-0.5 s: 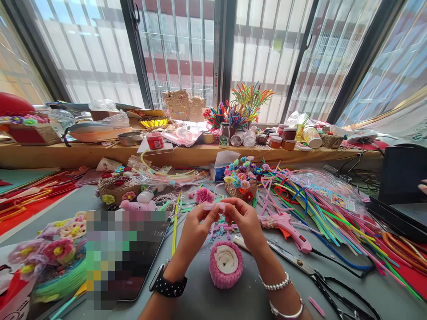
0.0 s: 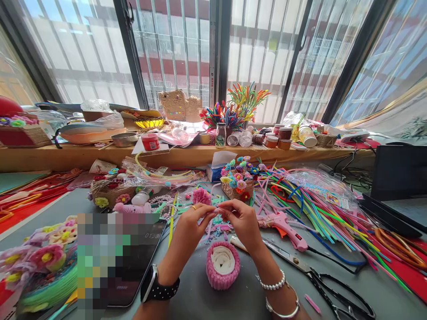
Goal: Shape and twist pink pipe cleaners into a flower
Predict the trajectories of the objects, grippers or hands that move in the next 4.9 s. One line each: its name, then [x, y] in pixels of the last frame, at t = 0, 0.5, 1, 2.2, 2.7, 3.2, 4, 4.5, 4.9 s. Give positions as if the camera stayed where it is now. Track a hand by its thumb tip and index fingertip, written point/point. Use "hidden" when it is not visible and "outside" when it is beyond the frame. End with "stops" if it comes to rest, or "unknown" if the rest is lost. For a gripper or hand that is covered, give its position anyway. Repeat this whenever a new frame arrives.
left hand: [215, 214]/[218, 212] [215, 209]/[214, 217] [216, 211]/[213, 224] [214, 213]/[216, 213] [217, 216]/[218, 222] [216, 211]/[217, 222] [219, 212]/[221, 211] [223, 217]/[221, 225] [219, 215]/[217, 224]
right hand: [220, 210]/[218, 208] [224, 210]/[221, 208] [223, 213]/[220, 213] [224, 207]/[223, 212] [222, 211]/[222, 218] [223, 207]/[220, 216] [229, 201]/[232, 215] [222, 211]/[230, 227] [226, 208]/[227, 227]

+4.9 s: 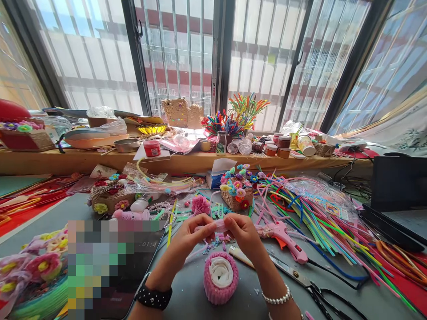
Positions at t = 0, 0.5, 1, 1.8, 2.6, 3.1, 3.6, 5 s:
short pale pink pipe cleaner: [220, 225] [221, 218] [219, 221] [220, 221] [190, 212] [182, 194] hidden hidden
left hand: [218, 226]/[216, 234] [218, 223]/[218, 218] [217, 220]/[216, 222] [214, 223]/[214, 226] [185, 212]/[186, 211] [176, 206]/[177, 201] [205, 223]/[204, 229] [206, 219]/[204, 224]
right hand: [225, 218]/[226, 238] [222, 214]/[224, 231] [224, 213]/[224, 232] [226, 214]/[224, 232] [234, 207]/[228, 223] [232, 208]/[226, 224] [219, 217]/[219, 233] [256, 225]/[254, 226]

